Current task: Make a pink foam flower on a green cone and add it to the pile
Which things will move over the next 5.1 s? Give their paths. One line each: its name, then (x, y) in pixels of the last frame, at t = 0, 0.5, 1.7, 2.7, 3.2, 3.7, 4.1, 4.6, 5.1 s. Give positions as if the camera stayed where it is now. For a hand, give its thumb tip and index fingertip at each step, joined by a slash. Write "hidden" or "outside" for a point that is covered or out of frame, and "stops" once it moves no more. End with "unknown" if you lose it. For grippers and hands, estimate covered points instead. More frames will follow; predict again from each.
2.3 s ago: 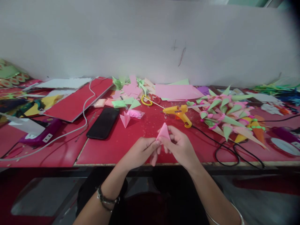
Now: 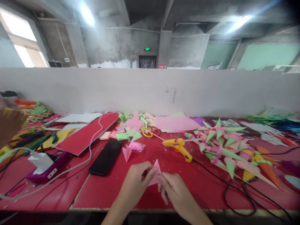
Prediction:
pink folded foam triangle: (155, 173) (151, 163) (139, 152) (150, 162) (158, 155) (157, 151) (162, 156) (162, 157) (160, 159)
thin wooden stick: (157, 136) (157, 136) (157, 136) (166, 148) (173, 158) (166, 160) (166, 165) (165, 166) (164, 168)
left hand: (156, 168)/(148, 180) (150, 160)/(145, 169) (137, 157)/(138, 156) (149, 163)/(148, 173) (157, 155)/(158, 162) (153, 153)/(154, 157) (156, 156)/(157, 167) (153, 154)/(157, 169) (152, 156)/(150, 169)
right hand: (158, 174)/(160, 193) (161, 174)/(163, 187) (168, 153)/(169, 156) (143, 127)/(143, 128) (166, 156)/(163, 158) (160, 159)/(157, 164) (160, 162)/(159, 169) (161, 162)/(166, 175) (159, 165)/(159, 173)

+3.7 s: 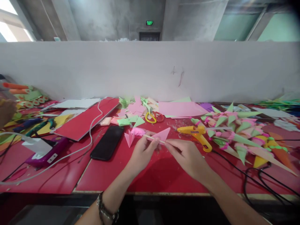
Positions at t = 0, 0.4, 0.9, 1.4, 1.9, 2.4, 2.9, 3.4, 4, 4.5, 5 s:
pink folded foam triangle: (162, 136) (168, 141) (169, 143) (166, 145) (165, 147) (165, 148) (168, 148) (169, 148) (170, 149) (168, 147) (171, 146)
thin wooden stick: (172, 146) (173, 151) (172, 152) (170, 154) (171, 158) (171, 157) (173, 160) (171, 160) (171, 157) (170, 157) (175, 163)
left hand: (158, 138)/(159, 142) (161, 142)/(162, 153) (158, 139)/(162, 155) (157, 142)/(155, 155) (157, 143)/(155, 155) (157, 144)/(156, 154) (160, 146)/(160, 160) (159, 144)/(160, 157) (160, 144)/(158, 160) (159, 144)/(155, 159) (164, 148)/(160, 163)
right hand: (166, 145)/(163, 150) (166, 147)/(165, 155) (168, 148)/(173, 161) (164, 151)/(164, 159) (164, 154)/(163, 135) (164, 155)/(159, 142) (161, 156)/(157, 146) (163, 156)/(165, 167) (164, 151)/(170, 167) stops

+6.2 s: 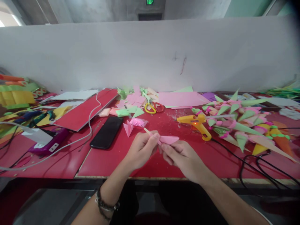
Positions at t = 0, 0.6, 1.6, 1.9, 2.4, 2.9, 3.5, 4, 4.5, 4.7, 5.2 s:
pink folded foam triangle: (168, 139) (161, 142) (165, 139) (162, 140) (164, 140) (162, 138) (159, 138) (157, 139) (153, 131) (147, 129) (154, 127)
thin wooden stick: (169, 151) (174, 150) (175, 145) (175, 147) (178, 147) (181, 146) (181, 145) (180, 144) (185, 140) (186, 139) (183, 140)
left hand: (158, 133)/(156, 152) (154, 130)/(153, 149) (158, 131)/(155, 141) (155, 129)/(151, 143) (157, 132)/(158, 139) (157, 131)/(151, 145) (152, 129)/(150, 144) (150, 129)/(149, 144) (145, 123)/(144, 136) (141, 122)/(144, 127) (133, 132)/(126, 122)
right hand: (161, 144)/(171, 162) (165, 146)/(157, 137) (166, 142)/(157, 134) (166, 143)/(155, 134) (165, 142)/(155, 140) (165, 141)/(160, 138) (163, 142)/(162, 140) (162, 142)/(161, 138) (170, 138)/(172, 123) (172, 136)/(174, 122) (173, 137)/(170, 126)

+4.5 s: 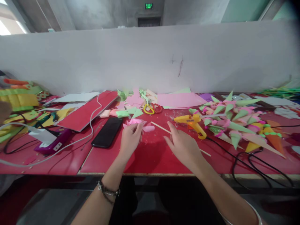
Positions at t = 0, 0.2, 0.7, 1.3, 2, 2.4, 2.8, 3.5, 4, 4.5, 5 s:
pink folded foam triangle: (126, 126) (126, 126) (129, 127) (151, 128) (158, 133) (158, 130) (161, 133) (165, 133) (163, 135) (161, 133) (163, 136)
thin wooden stick: (180, 138) (181, 138) (179, 138) (172, 133) (172, 137) (174, 132) (171, 142) (169, 145) (168, 147) (167, 143) (167, 147)
left hand: (142, 123)/(142, 135) (138, 122)/(142, 127) (132, 131)/(125, 122) (147, 132)/(147, 125) (157, 138)/(160, 143) (157, 132)/(154, 140) (159, 138)/(158, 140) (155, 132)/(155, 143) (156, 134)/(150, 151) (154, 131)/(150, 147) (156, 135)/(152, 150)
right hand: (166, 137)/(169, 123) (168, 135)/(170, 122) (169, 136)/(166, 125) (164, 134)/(161, 126) (164, 135)/(162, 139) (168, 131)/(166, 128) (162, 137)/(164, 150) (160, 138)/(167, 153) (159, 140)/(164, 154) (157, 140)/(158, 146) (160, 141)/(162, 154)

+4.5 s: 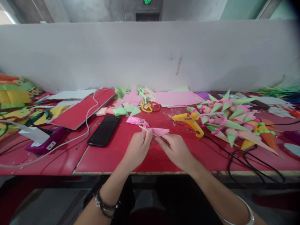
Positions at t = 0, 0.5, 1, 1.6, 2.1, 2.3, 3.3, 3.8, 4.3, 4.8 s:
pink folded foam triangle: (159, 131) (161, 133) (162, 135) (155, 139) (152, 140) (160, 137) (155, 138) (153, 135) (156, 140) (159, 142)
thin wooden stick: (165, 141) (166, 145) (167, 145) (168, 146) (170, 145) (169, 144) (174, 146) (171, 146) (168, 147) (172, 150)
left hand: (152, 129)/(148, 145) (154, 133)/(150, 149) (154, 130)/(145, 145) (151, 124)/(145, 145) (149, 126)/(145, 144) (151, 128)/(150, 137) (151, 127)/(145, 144) (151, 127)/(142, 142) (150, 130)/(144, 148) (155, 134)/(146, 149)
right hand: (155, 138)/(156, 145) (158, 139)/(161, 152) (156, 139)/(152, 146) (159, 141)/(149, 131) (158, 142)/(148, 137) (158, 139)/(151, 134) (160, 141)/(154, 140) (160, 142)/(153, 138) (158, 142)/(153, 140) (158, 138)/(161, 147)

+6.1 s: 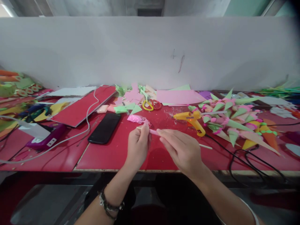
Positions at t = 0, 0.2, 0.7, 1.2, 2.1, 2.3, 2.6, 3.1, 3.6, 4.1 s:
pink folded foam triangle: (154, 132) (162, 139) (172, 149) (166, 144) (164, 146) (161, 147) (156, 138) (161, 151) (157, 144) (156, 139)
thin wooden stick: (175, 137) (174, 146) (180, 149) (177, 149) (175, 154) (172, 158) (166, 152) (176, 175) (165, 168) (165, 151)
left hand: (148, 123)/(150, 144) (156, 130)/(153, 149) (168, 143)/(162, 152) (163, 136)/(156, 151) (163, 139)/(164, 141) (161, 135)/(159, 144) (158, 131)/(155, 142) (153, 133)/(165, 147) (157, 131)/(159, 146) (154, 130)/(156, 142)
right hand: (163, 138)/(157, 135) (162, 135)/(162, 142) (166, 135)/(170, 149) (163, 146)/(167, 158) (164, 146)/(168, 160) (160, 146)/(164, 160) (156, 142)/(159, 158) (159, 154)/(159, 181) (153, 148)/(157, 173) (154, 143)/(150, 149)

